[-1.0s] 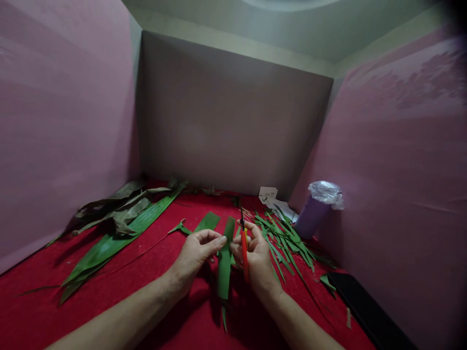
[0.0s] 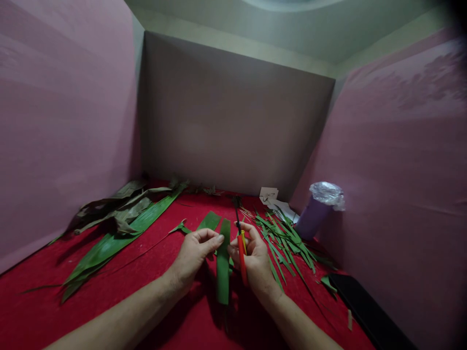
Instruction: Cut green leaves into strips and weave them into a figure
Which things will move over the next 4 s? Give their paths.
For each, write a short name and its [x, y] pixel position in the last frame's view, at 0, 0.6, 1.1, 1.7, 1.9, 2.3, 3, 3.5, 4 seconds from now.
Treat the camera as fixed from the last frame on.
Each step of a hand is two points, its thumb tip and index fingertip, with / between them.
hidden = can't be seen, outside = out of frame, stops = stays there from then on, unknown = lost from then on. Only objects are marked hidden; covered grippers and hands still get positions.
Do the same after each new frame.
wide green leaf section: [223, 261] [223, 260] [222, 264] [221, 264] [221, 264] [224, 259] [227, 254] [225, 250] [223, 246]
right hand: [227, 248]/[237, 227] [227, 248]/[237, 227] [224, 250]/[234, 229] [223, 250]/[233, 229] [223, 250]/[233, 228] [229, 246]/[239, 226] [232, 241]/[244, 226] stops

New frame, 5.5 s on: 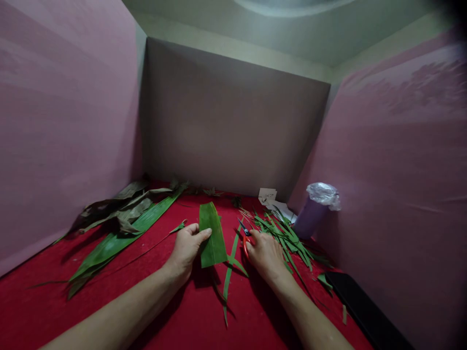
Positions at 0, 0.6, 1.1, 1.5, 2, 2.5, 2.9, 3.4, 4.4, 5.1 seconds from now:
red and yellow scissors: [246, 236] [231, 248] [224, 255] [225, 256] [225, 254] [224, 255] [224, 254] [225, 253] [228, 251] [228, 250]
wide green leaf section: [212, 235] [192, 215] [191, 213] [193, 213] [193, 212] [193, 212] [193, 212] [194, 211] [196, 208] [200, 208]
left hand: [216, 230]/[213, 230] [192, 209]/[188, 210] [191, 208]/[187, 206] [196, 210]/[192, 207] [194, 209]/[189, 207] [193, 209]/[189, 208] [195, 209]/[191, 207] [201, 216]/[195, 212] [205, 219]/[198, 208] [205, 217]/[199, 210]
right hand: [250, 240]/[248, 237] [224, 256]/[225, 242] [219, 269]/[219, 252] [215, 266]/[218, 254] [215, 265]/[218, 254] [215, 266]/[218, 255] [214, 265]/[218, 255] [215, 263]/[220, 255] [217, 261]/[221, 253] [216, 258]/[224, 253]

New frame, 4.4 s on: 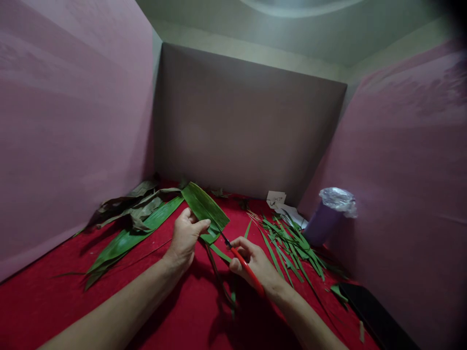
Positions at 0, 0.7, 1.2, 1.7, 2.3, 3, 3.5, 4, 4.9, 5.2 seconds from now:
wide green leaf section: [206, 209] [209, 208] [216, 212] [222, 219] [221, 221] [220, 220] [220, 219] [223, 222] [232, 235] [235, 226]
left hand: [215, 220]/[207, 209] [215, 218]/[209, 210] [222, 225]/[214, 214] [228, 232]/[217, 219] [215, 214]/[211, 220] [215, 213]/[210, 222] [218, 215]/[212, 224] [221, 218]/[213, 228] [233, 236]/[227, 244] [237, 242]/[227, 250]
right hand: [226, 263]/[230, 255] [225, 260]/[233, 256] [226, 258]/[228, 252] [229, 256]/[229, 240] [232, 256]/[230, 237] [231, 252]/[230, 234] [232, 254]/[228, 240] [236, 254]/[228, 236] [240, 250]/[231, 234] [239, 245]/[233, 234]

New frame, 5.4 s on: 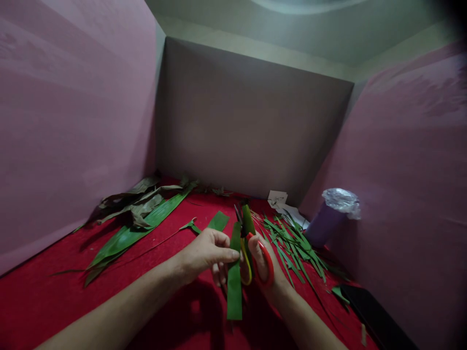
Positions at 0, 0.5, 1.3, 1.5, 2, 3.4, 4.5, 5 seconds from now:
red and yellow scissors: [249, 247] [242, 253] [252, 233] [254, 239] [254, 241] [246, 245] stops
wide green leaf section: [248, 220] [244, 237] [231, 238] [231, 260] [239, 246] [234, 253] [232, 257] [233, 257]
narrow green leaf strip: [235, 272] [224, 233] [210, 222] [215, 237] [225, 237] [227, 253] [228, 256] [230, 257]
left hand: [243, 251]/[231, 258] [231, 230]/[227, 238] [215, 213]/[212, 217] [224, 225]/[217, 230] [229, 228]/[223, 235] [234, 238]/[223, 232] [234, 241]/[225, 242] [236, 239]/[225, 241]
right hand: [251, 234]/[243, 240] [230, 248]/[235, 240] [249, 242]/[250, 224] [243, 238]/[248, 233] [240, 242]/[249, 231] [233, 250]/[241, 236] [232, 255]/[239, 239] [234, 251]/[240, 237]

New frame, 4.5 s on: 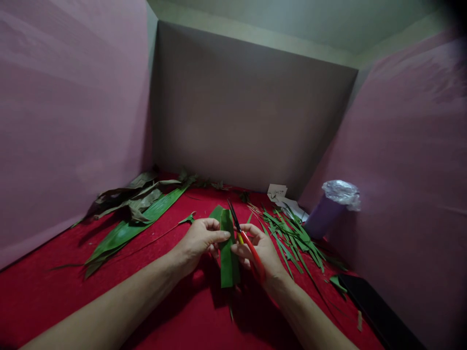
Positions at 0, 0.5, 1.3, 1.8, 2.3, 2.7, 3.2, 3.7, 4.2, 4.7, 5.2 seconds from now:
red and yellow scissors: [243, 239] [245, 239] [243, 237] [242, 237] [234, 244] stops
wide green leaf section: [231, 249] [231, 249] [231, 241] [223, 226] [201, 203] [200, 202] [201, 203] [205, 202] stops
narrow green leaf strip: [226, 249] [228, 249] [228, 241] [221, 226] [199, 204] [198, 203] [200, 204] [203, 203] stops
left hand: [232, 233]/[223, 235] [234, 232]/[224, 233] [231, 225]/[228, 228] [227, 222]/[224, 224] [201, 197]/[200, 197] [198, 195]/[197, 194] [201, 196]/[200, 196] [207, 200]/[205, 200] stops
right hand: [230, 247]/[238, 232] [232, 244]/[238, 230] [231, 243]/[239, 229] [232, 238]/[238, 229] [230, 250]/[231, 244] [232, 249]/[232, 243] [230, 250]/[232, 243] [230, 249]/[233, 244] stops

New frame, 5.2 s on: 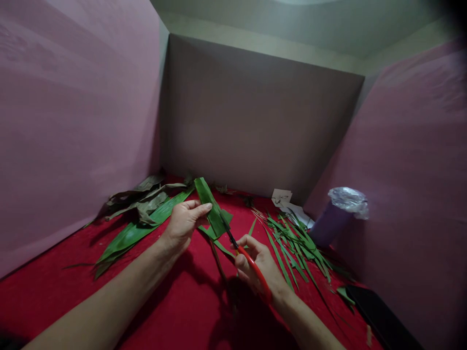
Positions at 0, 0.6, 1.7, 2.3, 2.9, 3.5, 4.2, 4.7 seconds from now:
red and yellow scissors: [240, 252] [239, 252] [240, 252] [242, 253] [243, 254] [241, 265] [241, 260] [240, 259]
wide green leaf section: [212, 207] [214, 210] [222, 223] [223, 224] [224, 222] [216, 214] [222, 221] [219, 218]
narrow green leaf strip: [210, 208] [213, 211] [221, 224] [222, 224] [222, 223] [215, 215] [221, 222] [218, 219]
left hand: [216, 205]/[213, 207] [218, 208]/[216, 210] [226, 220]/[223, 223] [226, 221]/[224, 225] [227, 221]/[224, 226] [220, 213]/[217, 217] [225, 220]/[223, 223] [222, 217]/[220, 220]
right hand: [234, 255]/[238, 252] [234, 255]/[234, 252] [231, 252]/[236, 235] [232, 250]/[235, 234] [236, 250]/[234, 234] [233, 251]/[232, 244] [235, 252]/[225, 246] [236, 252]/[226, 249]

